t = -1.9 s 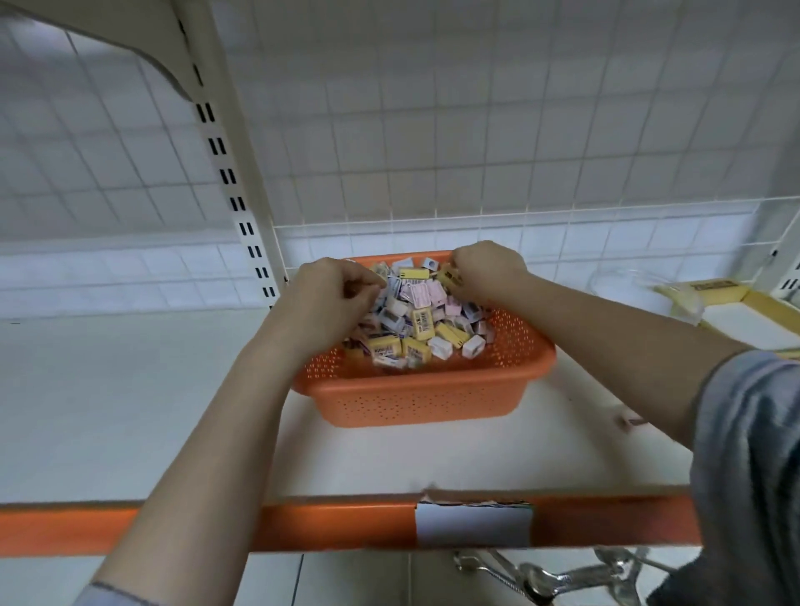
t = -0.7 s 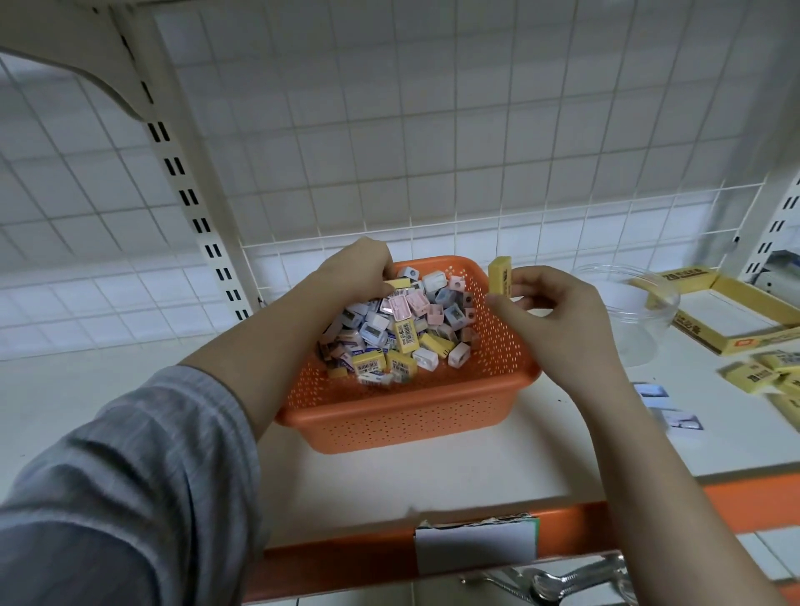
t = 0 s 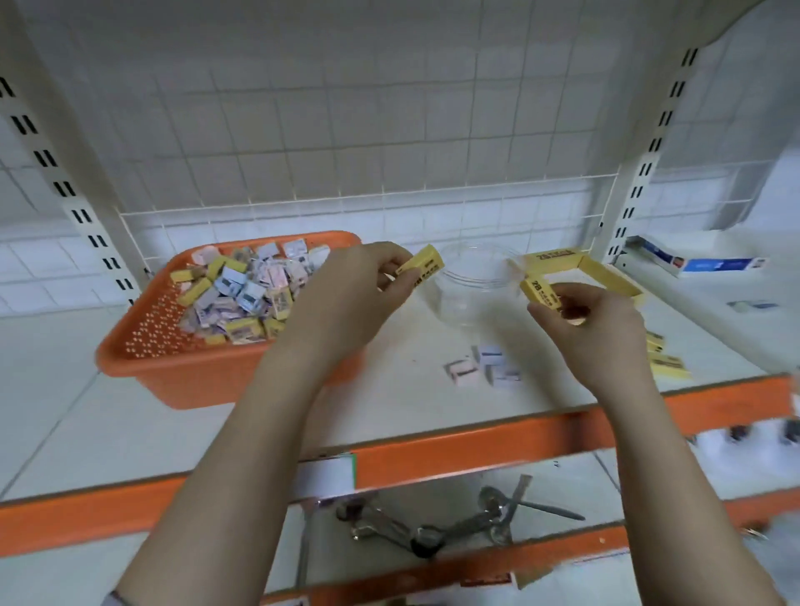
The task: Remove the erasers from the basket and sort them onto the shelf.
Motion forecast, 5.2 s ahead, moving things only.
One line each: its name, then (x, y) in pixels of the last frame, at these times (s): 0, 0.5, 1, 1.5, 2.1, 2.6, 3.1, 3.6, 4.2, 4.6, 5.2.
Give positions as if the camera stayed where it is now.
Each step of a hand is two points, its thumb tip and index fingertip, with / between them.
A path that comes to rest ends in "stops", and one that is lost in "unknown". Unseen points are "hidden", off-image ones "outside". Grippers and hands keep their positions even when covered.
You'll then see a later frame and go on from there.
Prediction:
yellow eraser: (541, 294) (683, 337) hidden hidden hidden hidden hidden hidden hidden hidden hidden
yellow eraser: (421, 265) (570, 350) (580, 362) (560, 362) stops
pink eraser: hidden hidden hidden hidden hidden hidden (347, 256) (363, 261) (509, 301) (513, 336) (513, 339)
pink eraser: hidden hidden hidden hidden hidden hidden hidden hidden (412, 273) (469, 351) (484, 392)
left hand: (413, 269)/(419, 264) (575, 348)/(567, 347) (584, 354)/(575, 359) (409, 266)/(420, 255) (209, 276)/(225, 270) (221, 265)/(238, 261) (260, 279)/(287, 254) (275, 276)/(289, 254) (418, 277)/(409, 266) (479, 356)/(463, 344) (482, 377)/(467, 347)
right hand: (534, 301)/(540, 294) (677, 334)/(700, 365) (695, 328)/(685, 313) (539, 273)/(537, 259) (342, 258)/(339, 246) (351, 247)/(344, 246) (350, 246)/(349, 238) (366, 276)/(367, 251) (506, 299)/(516, 295) (518, 332)/(519, 327) (524, 301)/(518, 293)

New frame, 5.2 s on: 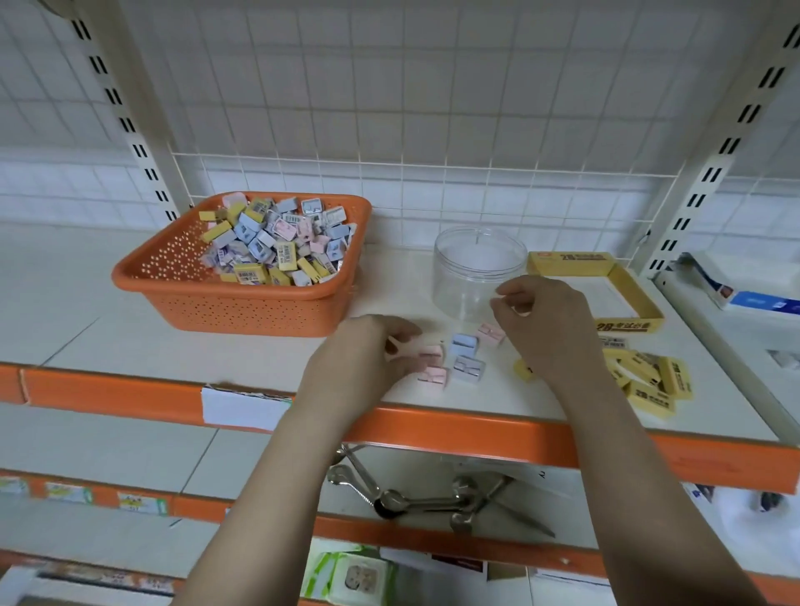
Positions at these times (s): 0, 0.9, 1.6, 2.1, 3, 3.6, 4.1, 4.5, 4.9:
pink eraser: hidden (306, 225) (298, 203) (328, 224) (463, 384) stops
yellow eraser: hidden (192, 200) (235, 206) (216, 185) (355, 330) (481, 323) (606, 365) (591, 366) hidden
left hand: (424, 360)/(423, 329) (214, 240)/(225, 232) (243, 217)/(250, 201) (228, 197)/(233, 179) (352, 345)/(346, 317) (474, 332)/(475, 310) (600, 365)/(592, 347) (500, 268)/(507, 261) (287, 226)/(296, 217)
right hand: (497, 295)/(496, 286) (294, 234)/(322, 230) (290, 207)/(290, 199) (315, 220)/(323, 215) (462, 393)/(459, 368) (584, 361)/(586, 341) (681, 338)/(676, 316) (593, 302)/(591, 273) (397, 242)/(408, 213)

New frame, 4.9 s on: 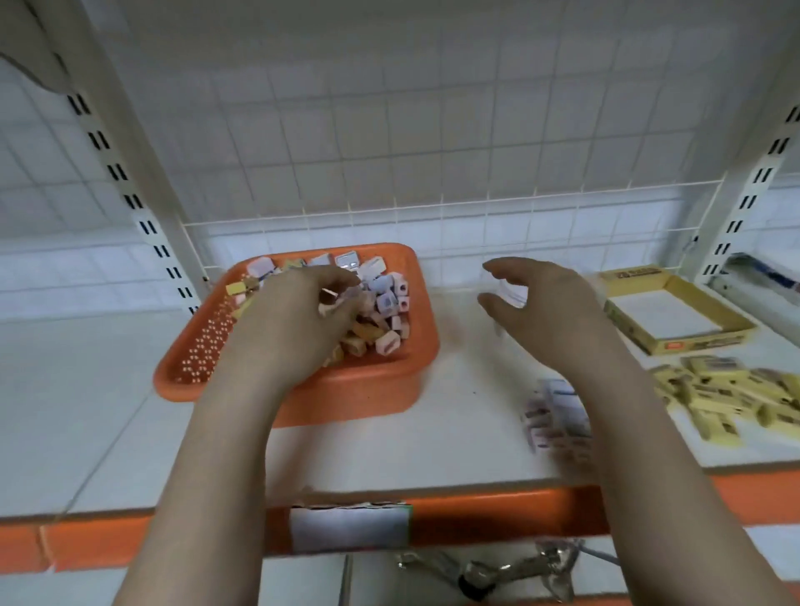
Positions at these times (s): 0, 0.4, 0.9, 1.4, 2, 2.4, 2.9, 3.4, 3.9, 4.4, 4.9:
pale blue eraser: (346, 260) (346, 260) (348, 260) (354, 260) (358, 259) (352, 260) (368, 242) (432, 273) (600, 334) (506, 377) (513, 375)
yellow eraser: (290, 271) (290, 271) (290, 271) (290, 271) (290, 271) (290, 271) (293, 265) (326, 261) (471, 312) (506, 373) (691, 378)
left hand: (361, 293)/(364, 280) (271, 306)/(275, 286) (260, 299)/(270, 286) (262, 283)/(272, 271) (281, 262)/(280, 257) (275, 263)/(277, 258) (298, 271)/(289, 269) (322, 268)/(316, 252) (476, 329)/(481, 309) (508, 374)/(518, 364) (712, 384)/(703, 360)
right hand: (480, 291)/(480, 257) (366, 257)/(352, 230) (359, 258)/(352, 250) (359, 257)/(354, 250) (352, 260)/(356, 249) (354, 260)/(356, 245) (361, 247)/(365, 246) (418, 279)/(427, 270) (588, 340)/(597, 325) (504, 369)/(505, 373) outside

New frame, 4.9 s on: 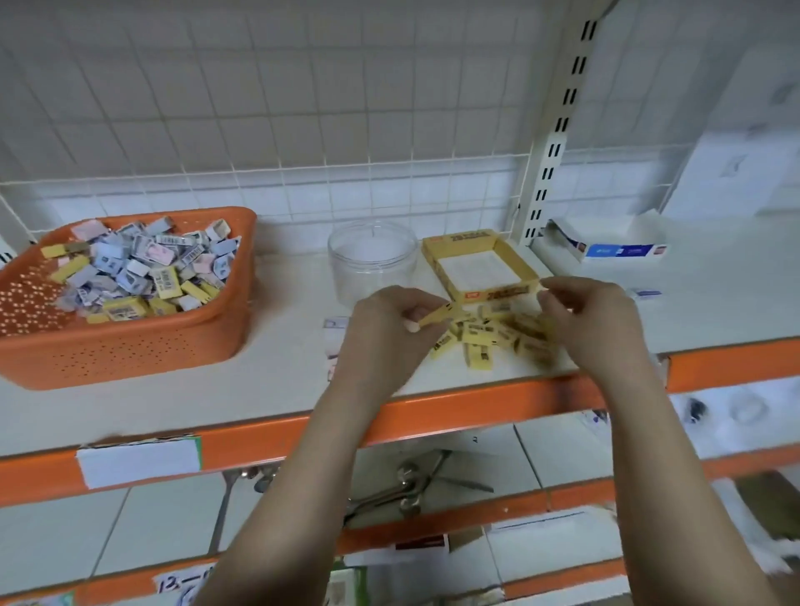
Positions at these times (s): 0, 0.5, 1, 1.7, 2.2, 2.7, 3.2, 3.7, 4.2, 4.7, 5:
yellow eraser: (438, 315) (525, 360) hidden hidden hidden hidden hidden hidden (521, 369) stops
white eraser: (218, 230) (218, 230) (218, 230) (218, 223) (219, 218) (143, 236) (160, 229) (301, 241) (393, 326) hidden hidden
pink eraser: (89, 230) (89, 230) (89, 230) (89, 230) (89, 230) (89, 228) (68, 205) (154, 230) (271, 341) (308, 364) (286, 372)
left hand: (449, 318)/(447, 300) (531, 364)/(527, 348) (304, 244)/(320, 230) (42, 248)/(57, 234) (49, 240)/(69, 228) (97, 234)/(107, 216) (76, 199)/(90, 192) (162, 229)/(175, 211) (282, 336)/(289, 321) (320, 362)/(321, 337) (206, 300)/(221, 284)
right hand: (545, 291)/(538, 279) (589, 299)/(581, 286) (428, 252)/(424, 234) (199, 225)/(214, 217) (225, 215)/(230, 213) (150, 234)/(150, 223) (164, 227)/(164, 215) (298, 245)/(301, 222) (387, 323)/(395, 330) (384, 317)/(395, 306) (315, 273)/(322, 260)

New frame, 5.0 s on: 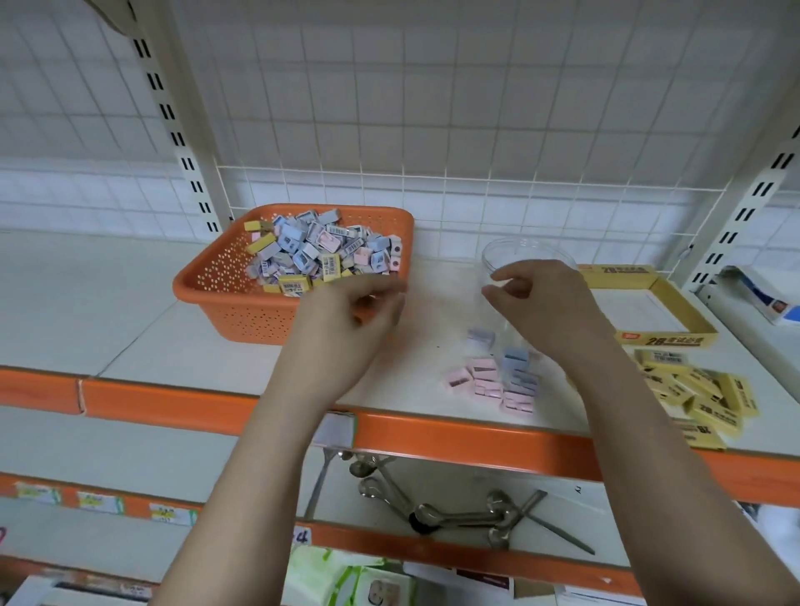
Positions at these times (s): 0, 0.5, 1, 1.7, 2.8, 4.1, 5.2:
white eraser with dark blue sleeve: hidden hidden (349, 231) (353, 196) (438, 248) outside outside
light blue eraser: hidden hidden hidden (286, 228) (306, 218) (476, 406) (476, 406)
left hand: (399, 294)/(413, 281) (239, 232)/(254, 225) (236, 225)/(254, 219) (280, 227)/(296, 212) (315, 222)/(324, 204) (769, 365)/(758, 338) (668, 332)/(646, 298)
right hand: (485, 284)/(488, 272) (328, 230)/(331, 216) (344, 230)/(351, 228) (352, 205)/(352, 207) (426, 259)/(418, 247) outside outside/(789, 290)

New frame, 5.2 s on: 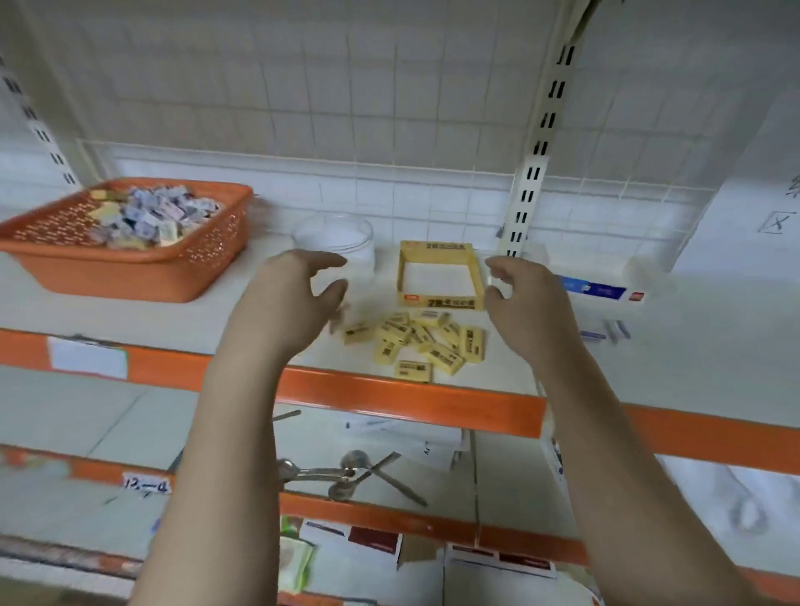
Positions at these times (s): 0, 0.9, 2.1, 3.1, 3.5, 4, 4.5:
yellow eraser: hidden hidden (88, 168) (276, 253) (417, 314) (408, 343) (408, 343)
yellow eraser: (99, 194) (99, 194) (102, 194) (128, 227) (280, 291) (329, 325) (349, 356)
left hand: (342, 274)/(344, 249) (3, 205)/(21, 189) (111, 202)/(108, 198) (154, 230)/(142, 218) (278, 288)/(287, 277) (327, 310)/(338, 301) (346, 317)/(352, 320)
right hand: (490, 283)/(487, 250) (146, 204)/(164, 184) (103, 171)/(99, 168) (287, 251)/(289, 253) (415, 303)/(433, 296) (434, 310)/(436, 303) (422, 313)/(419, 307)

